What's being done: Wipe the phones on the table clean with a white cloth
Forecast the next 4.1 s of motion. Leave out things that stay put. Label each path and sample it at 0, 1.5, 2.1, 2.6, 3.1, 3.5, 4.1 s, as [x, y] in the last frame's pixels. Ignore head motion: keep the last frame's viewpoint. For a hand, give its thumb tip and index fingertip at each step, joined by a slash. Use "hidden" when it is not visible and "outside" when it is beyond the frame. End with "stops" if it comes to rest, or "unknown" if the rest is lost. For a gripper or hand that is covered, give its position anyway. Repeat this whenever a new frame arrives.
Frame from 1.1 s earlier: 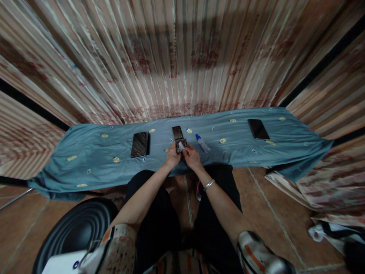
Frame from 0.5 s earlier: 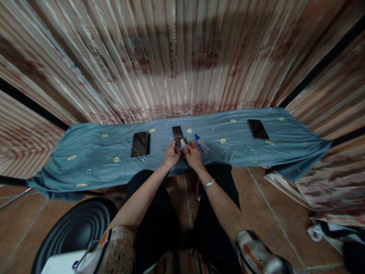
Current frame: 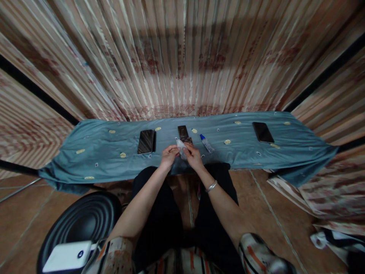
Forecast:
white cloth: [181, 148] [173, 152] [171, 151] [171, 152] [169, 150] stops
small clear bottle with blue cap: [206, 143] [206, 143] [206, 143] [205, 144] [181, 152] [179, 157] [178, 159]
left hand: [182, 147]/[178, 148] [167, 146]/[169, 149] [173, 149]/[170, 149] [172, 148]/[169, 149] [170, 146]/[168, 146] [174, 148]/[171, 146] [171, 146]/[168, 146]
right hand: [182, 148]/[179, 145] [175, 148]/[177, 145] [193, 142]/[191, 138] [204, 146]/[206, 139] [184, 155]/[183, 151] [176, 160]/[178, 158] [174, 158]/[175, 158]

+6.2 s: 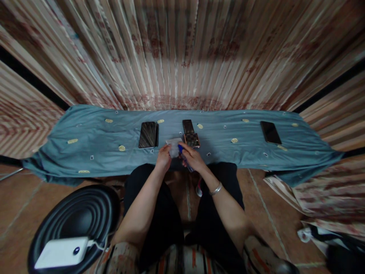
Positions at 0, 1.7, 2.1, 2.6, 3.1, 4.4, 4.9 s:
white cloth: [175, 147] [177, 151] [181, 148] [179, 148] [179, 147] [173, 150] [184, 144]
small clear bottle with blue cap: [186, 158] [211, 145] stops
black smartphone: [148, 135] [148, 135] [148, 134] [148, 134] [146, 131] [151, 134] [174, 136]
right hand: [182, 151]/[177, 143] [180, 143]/[178, 145] [184, 138]/[183, 143] [183, 141]/[181, 141] [182, 139]/[182, 140] [176, 143]/[174, 143] [187, 135]/[186, 137]

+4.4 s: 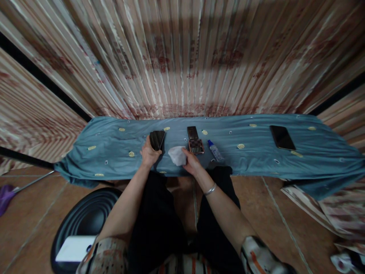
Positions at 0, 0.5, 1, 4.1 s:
white cloth: [177, 156] [189, 150] [193, 155] [179, 141]
black smartphone: [157, 141] [179, 143] [183, 148] [178, 160]
left hand: [160, 151]/[149, 136] [179, 158]/[170, 138] [183, 157]/[174, 142] [174, 149]/[179, 146]
right hand: [180, 149]/[179, 149] [191, 141]/[191, 143] [192, 140]/[192, 144] [175, 150]/[174, 140]

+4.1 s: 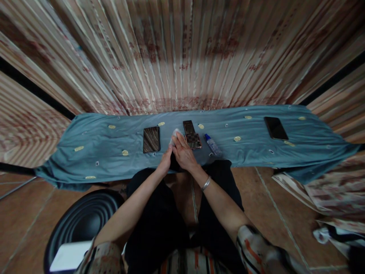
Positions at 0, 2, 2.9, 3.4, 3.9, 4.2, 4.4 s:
white cloth: [175, 136] [176, 137] [177, 136] [174, 135] [166, 144] [163, 149] [161, 149]
black smartphone: [176, 157] [174, 154] [173, 150] [173, 154] [169, 144] [165, 143] [164, 143]
left hand: [171, 145]/[175, 142] [168, 143]/[173, 140] [166, 140]/[175, 137] [167, 143]/[174, 139] [154, 139]/[172, 140] [147, 138]/[170, 140] unknown
right hand: [172, 147]/[170, 136] [171, 150]/[172, 137] [172, 149]/[175, 135] [172, 150]/[169, 139] [164, 161]/[160, 151] [161, 165]/[157, 155] [161, 166]/[156, 158]

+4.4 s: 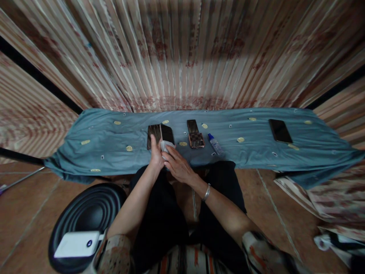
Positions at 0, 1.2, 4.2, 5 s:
white cloth: [165, 146] [171, 149] [174, 142] [169, 149]
black smartphone: [168, 140] [165, 141] [178, 148] [171, 142]
right hand: [164, 163]/[160, 154] [172, 155]/[168, 148] [172, 152]/[171, 140] [168, 160]/[162, 150]

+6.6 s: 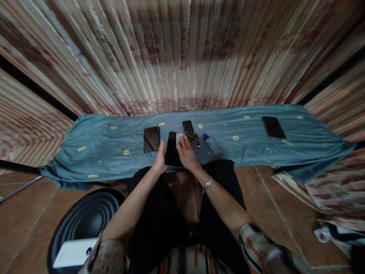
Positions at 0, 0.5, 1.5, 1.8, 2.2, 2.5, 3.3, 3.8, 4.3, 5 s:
white cloth: [179, 139] [177, 138] [171, 146] [169, 148] [167, 151] [165, 151] [173, 143] [181, 136] [179, 135] [189, 134]
black smartphone: [173, 149] [175, 154] [174, 148] [172, 146] [168, 145] [163, 143] [169, 146] [175, 149] [178, 153] [179, 151]
left hand: [163, 141]/[177, 139] [169, 142]/[178, 140] [165, 140]/[174, 139] [160, 138]/[176, 142] [154, 140]/[174, 140] [150, 138]/[164, 135] [160, 140]/[170, 138] [167, 141]/[175, 140] [174, 143]/[180, 146] [173, 142]/[180, 145]
right hand: [177, 145]/[179, 135] [175, 146]/[177, 135] [167, 158]/[165, 146] [166, 161]/[162, 149] [164, 163]/[159, 153] [166, 162]/[160, 151] [174, 150]/[172, 140] [181, 140]/[179, 133] [180, 138]/[176, 133] [188, 134]/[185, 132]

